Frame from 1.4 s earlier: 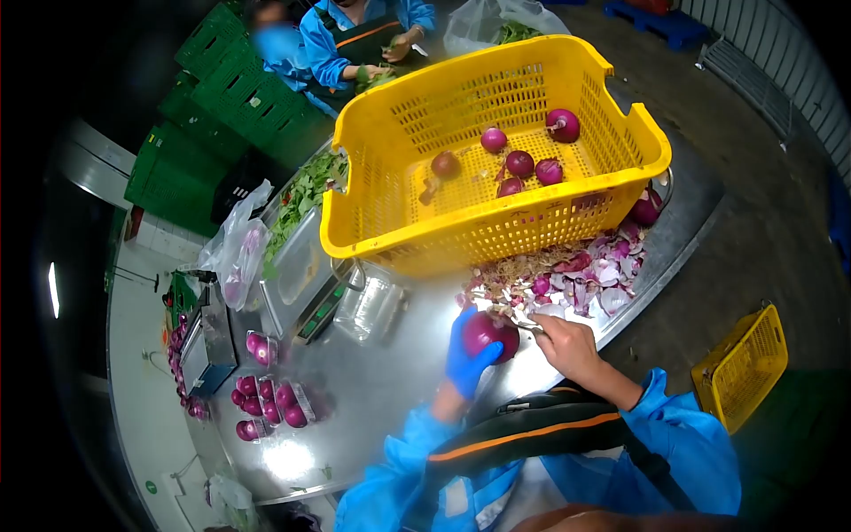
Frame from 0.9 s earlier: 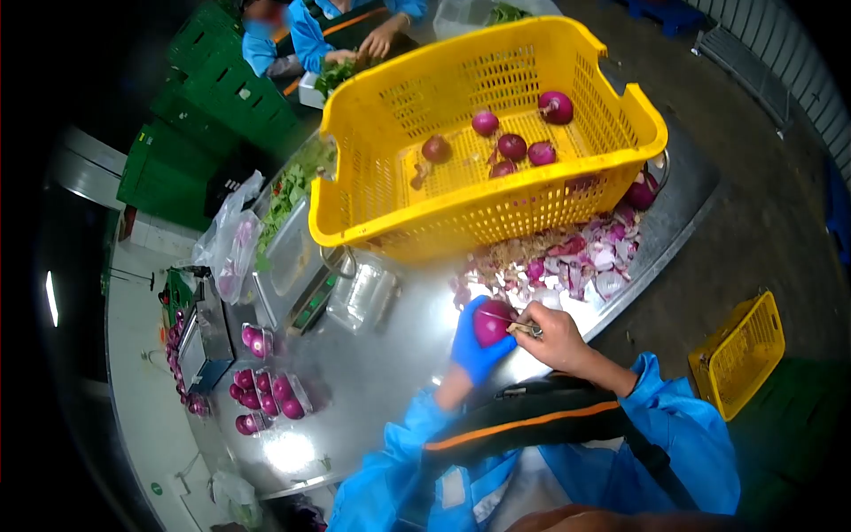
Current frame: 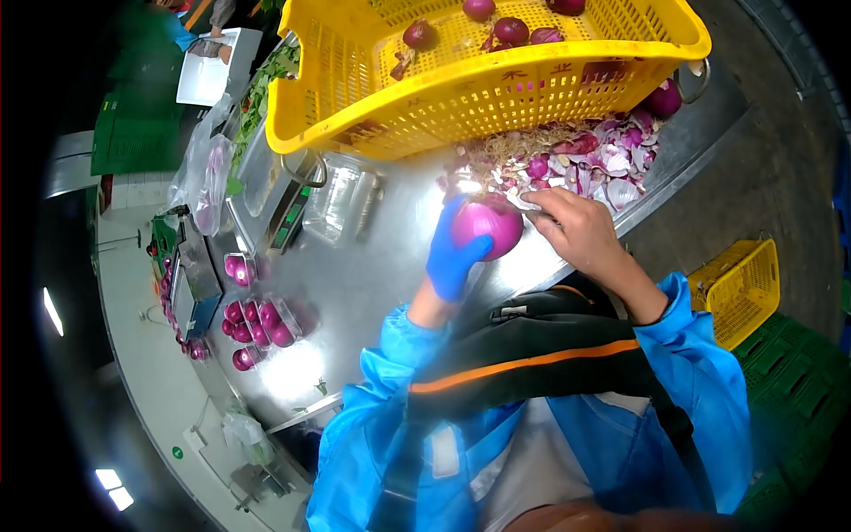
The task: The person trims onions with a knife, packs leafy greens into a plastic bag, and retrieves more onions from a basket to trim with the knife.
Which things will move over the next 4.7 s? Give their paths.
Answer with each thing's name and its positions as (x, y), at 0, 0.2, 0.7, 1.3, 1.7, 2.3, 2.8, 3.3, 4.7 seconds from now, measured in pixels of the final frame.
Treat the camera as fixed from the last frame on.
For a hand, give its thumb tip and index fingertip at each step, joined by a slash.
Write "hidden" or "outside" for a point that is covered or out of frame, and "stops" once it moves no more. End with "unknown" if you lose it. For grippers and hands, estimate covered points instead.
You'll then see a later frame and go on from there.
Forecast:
large red onion: (487, 226) (489, 234) (482, 238) (452, 279) (442, 279) (442, 279) (442, 279) (442, 279) hidden
red onion with a dry stem: (566, 4) (566, 4) (566, 4) (566, 4) (566, 4) (566, 4) (570, 3) outside (472, 234)
small metal knife: (528, 207) (515, 221) (539, 182) (523, 202) (528, 192) hidden hidden hidden (505, 228)
left hand: (487, 239)/(469, 194) (501, 251)/(476, 198) (495, 271)/(467, 203) (468, 304)/(461, 251) (433, 177)/(441, 143) (582, 35)/(589, 15) outside outside (449, 249)/(467, 198)
right hand: (533, 222)/(528, 195) (538, 223)/(530, 204) (564, 199)/(555, 179) (525, 224)/(525, 211) (535, 203)/(540, 195) (569, 185)/(559, 177) (575, 172)/(569, 163) (578, 173)/(579, 167) (534, 230)/(524, 213)

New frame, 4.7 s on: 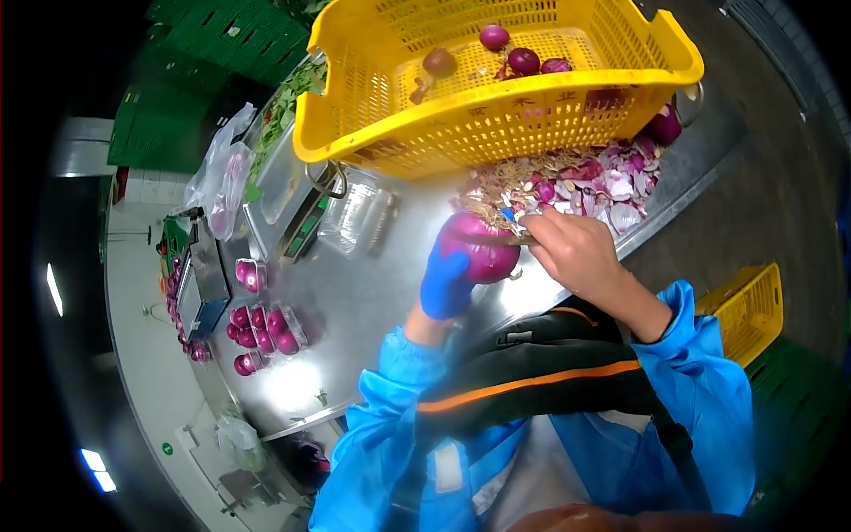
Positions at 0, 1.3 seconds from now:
red onion with a dry stem: (481, 247) (509, 230)
small metal knife: (512, 241) (540, 205)
left hand: (461, 255)/(479, 214) (519, 265)/(482, 191)
right hand: (539, 244)/(530, 227) (544, 204)/(515, 219)

